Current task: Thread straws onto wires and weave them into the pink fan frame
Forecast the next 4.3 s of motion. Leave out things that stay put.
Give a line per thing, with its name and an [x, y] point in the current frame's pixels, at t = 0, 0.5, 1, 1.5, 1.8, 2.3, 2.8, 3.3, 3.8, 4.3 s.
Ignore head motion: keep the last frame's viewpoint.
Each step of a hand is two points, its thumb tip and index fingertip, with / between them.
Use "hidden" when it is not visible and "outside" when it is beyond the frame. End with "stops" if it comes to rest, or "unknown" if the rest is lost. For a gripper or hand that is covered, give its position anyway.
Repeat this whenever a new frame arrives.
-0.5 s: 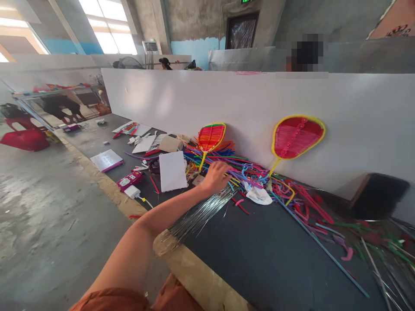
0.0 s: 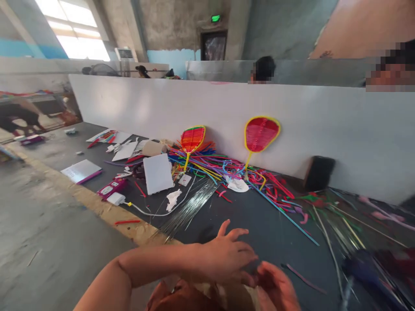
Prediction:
left hand: [254, 286]/[255, 265] [247, 275]/[251, 284] [271, 268]/[277, 269] [270, 294]/[271, 283] [265, 301]/[268, 295] outside outside [261, 292]/[255, 298] [270, 308]/[263, 304] outside
right hand: [259, 282]/[259, 265] outside/[260, 282] outside/[264, 306] outside outside outside outside outside outside outside

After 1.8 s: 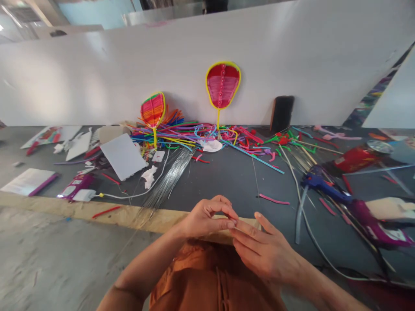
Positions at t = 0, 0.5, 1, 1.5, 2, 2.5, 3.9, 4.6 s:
left hand: [235, 226]/[237, 221] [235, 248]/[234, 238] [235, 255]/[228, 243] [231, 221]/[229, 228] [238, 229]/[235, 229] [225, 245]/[226, 242] [235, 232]/[235, 231] [230, 218]/[229, 221]
right hand: [240, 248]/[234, 246] [246, 279]/[234, 268] [252, 297]/[235, 281] [245, 256]/[236, 251] [244, 264]/[235, 260] [240, 273]/[227, 271] [244, 267]/[234, 265] [241, 256]/[230, 254]

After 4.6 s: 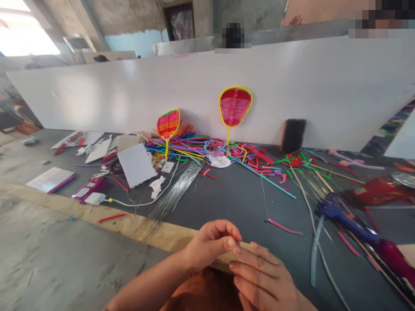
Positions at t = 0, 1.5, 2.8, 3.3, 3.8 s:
multicolored striped fan: [169, 124] [154, 129] stops
left hand: [237, 242]/[235, 245] [163, 146]/[164, 142] [205, 205]/[212, 201] [198, 219]/[201, 210] [183, 195]/[181, 196]

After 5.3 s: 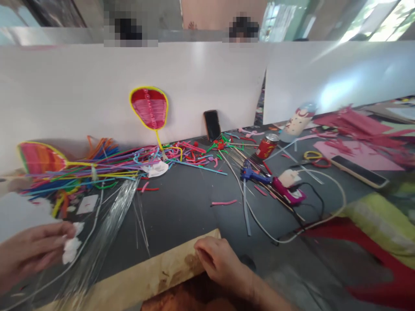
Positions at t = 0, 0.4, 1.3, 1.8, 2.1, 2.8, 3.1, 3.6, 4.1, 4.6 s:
thin metal wire: hidden hidden [113, 254] [94, 276] [111, 270] [114, 268] [114, 277] [153, 213] [169, 199] [167, 197]
long light blue straw: [204, 168] [204, 168] [204, 168] [204, 168] [204, 168] [204, 168] [204, 168] [204, 168] [193, 169] [181, 183]
short red straw piece: [148, 188] [148, 188] [148, 188] [148, 188] [145, 194] [132, 197] stops
right hand: [202, 253]/[195, 254] [211, 252]/[203, 247] [194, 218]/[185, 215] [162, 207]/[163, 210] [146, 208]/[144, 210] [124, 241]/[121, 234] [144, 233]/[136, 227] [229, 178]/[224, 175] [218, 179]/[213, 178] [239, 190]/[239, 189]

